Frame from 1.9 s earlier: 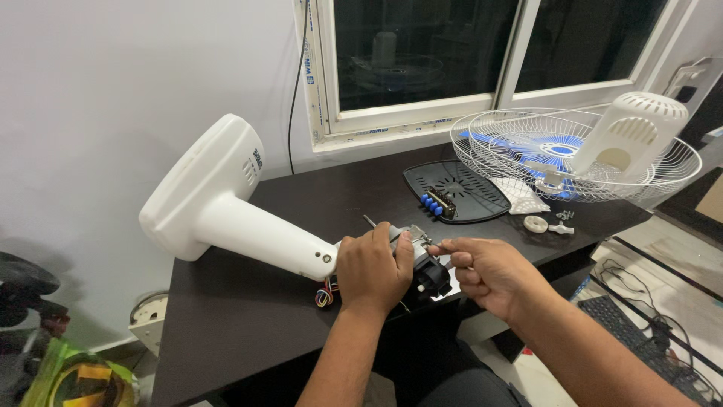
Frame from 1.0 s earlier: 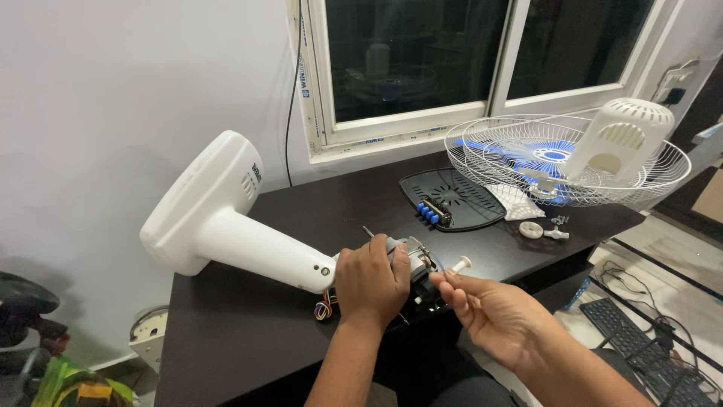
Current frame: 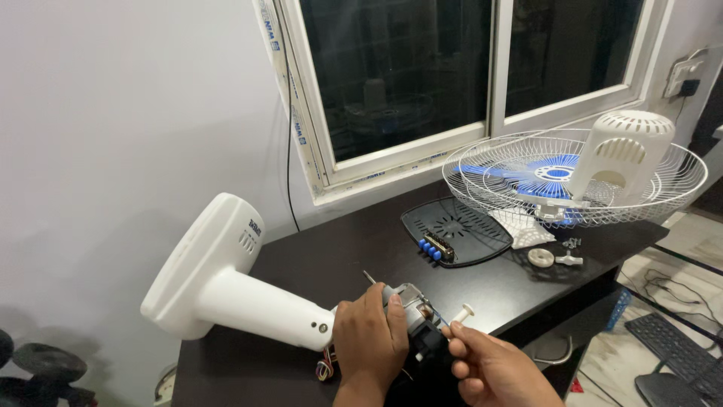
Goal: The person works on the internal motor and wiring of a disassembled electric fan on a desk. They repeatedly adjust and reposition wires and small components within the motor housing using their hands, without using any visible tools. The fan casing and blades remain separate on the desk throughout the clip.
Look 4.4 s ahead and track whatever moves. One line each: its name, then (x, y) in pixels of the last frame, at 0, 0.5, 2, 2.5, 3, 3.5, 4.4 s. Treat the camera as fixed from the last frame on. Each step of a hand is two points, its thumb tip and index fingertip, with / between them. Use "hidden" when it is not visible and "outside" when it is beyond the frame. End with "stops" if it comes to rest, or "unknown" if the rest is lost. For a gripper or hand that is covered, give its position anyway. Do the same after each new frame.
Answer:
left hand: (393, 297)/(385, 290) (394, 301)/(384, 291) (421, 315)/(388, 296) (419, 313)/(389, 304) (417, 312)/(388, 301) (412, 309)/(388, 295) (424, 315)/(383, 275)
right hand: (461, 325)/(449, 336) (458, 326)/(446, 339) (456, 318)/(447, 331) (448, 323)/(451, 318) (463, 304)/(457, 311) (472, 330)/(462, 319) (458, 327)/(454, 310)

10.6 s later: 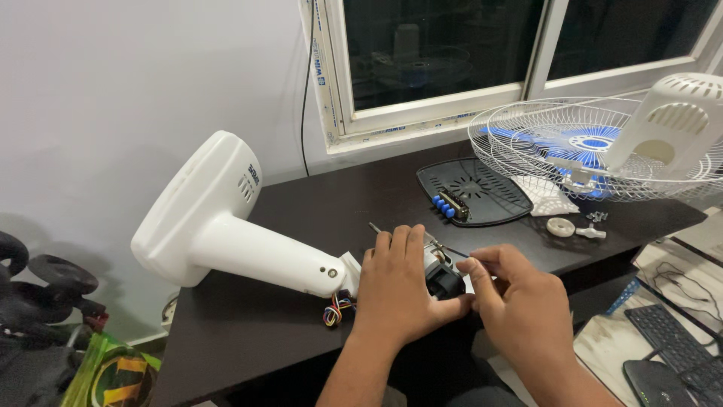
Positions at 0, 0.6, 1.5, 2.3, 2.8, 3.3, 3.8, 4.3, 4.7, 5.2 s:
right hand: (473, 266)/(474, 261) (464, 269)/(464, 278) (466, 272)/(466, 278) (480, 288)/(463, 264) (479, 263)/(474, 241) (474, 264)/(480, 271) (469, 262)/(472, 264) (475, 272)/(468, 261) (475, 273)/(466, 259) (473, 267)/(465, 258)

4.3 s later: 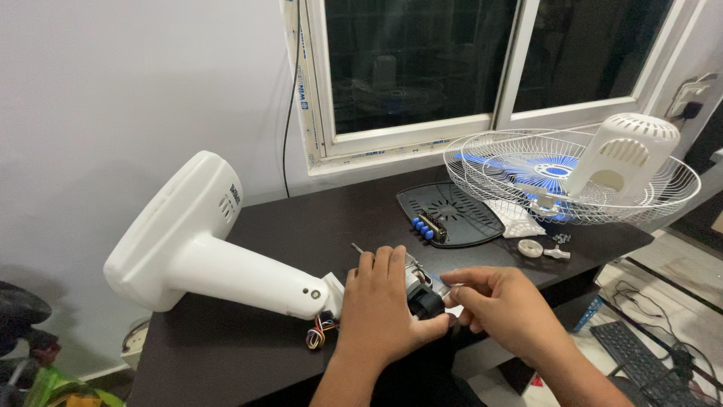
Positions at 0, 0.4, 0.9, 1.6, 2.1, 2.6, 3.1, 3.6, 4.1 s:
right hand: (453, 294)/(446, 284) (453, 296)/(444, 282) (451, 289)/(443, 280) (451, 286)/(444, 285) (445, 283)/(451, 291) (441, 287)/(449, 296) (437, 281)/(440, 269) (457, 287)/(455, 270) (455, 288)/(458, 274)

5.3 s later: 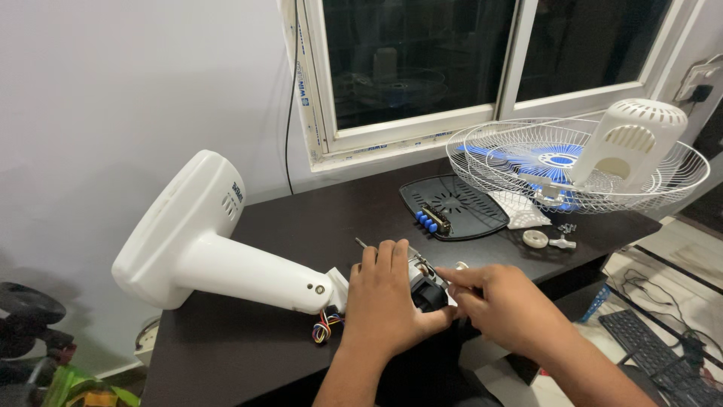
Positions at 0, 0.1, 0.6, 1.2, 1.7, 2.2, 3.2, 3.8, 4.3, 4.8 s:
thin blue blade: (433, 270) (433, 270) (436, 273) (435, 277) (432, 276) (439, 287) (441, 290) (440, 293) (441, 293) (441, 286)
left hand: (449, 316)/(397, 243) (447, 319)/(398, 243) (445, 318)/(397, 245) (446, 318)/(398, 249) (448, 322)/(401, 251) (448, 322)/(403, 252) (443, 332)/(404, 251) (448, 328)/(403, 249) stops
right hand: (453, 295)/(441, 276) (451, 290)/(435, 273) (451, 276)/(437, 279) (445, 283)/(439, 289) (459, 276)/(442, 285) (460, 293)/(453, 299) (462, 305)/(456, 312) (461, 305)/(457, 313) (461, 302)/(454, 310) (451, 293)/(453, 309)

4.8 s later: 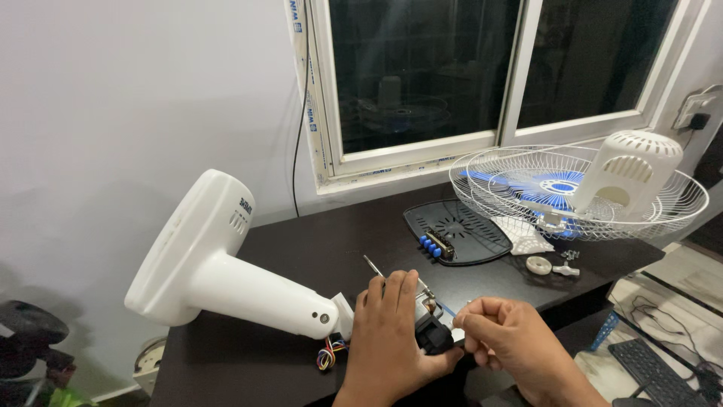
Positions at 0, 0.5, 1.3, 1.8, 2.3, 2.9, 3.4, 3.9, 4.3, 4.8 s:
white fan stand with motor: (262, 296) (262, 300) (257, 312) (259, 314) (259, 312) (260, 306) (260, 308) (259, 307) (260, 308) (263, 299)
thin blue blade: (447, 310) (445, 317) (448, 337) (448, 336) (449, 333) (446, 332) (447, 329) (445, 329) (448, 333) (449, 326)
left hand: (455, 355)/(410, 277) (450, 354)/(407, 276) (412, 305)/(410, 286) (409, 303)/(408, 281) (409, 310)/(408, 281) (412, 321)/(407, 283) (425, 329)/(408, 280) (458, 351)/(409, 285) (428, 332)/(409, 278) (462, 357)/(411, 283)
right hand: (457, 317)/(460, 333) (456, 333)/(459, 340) stops

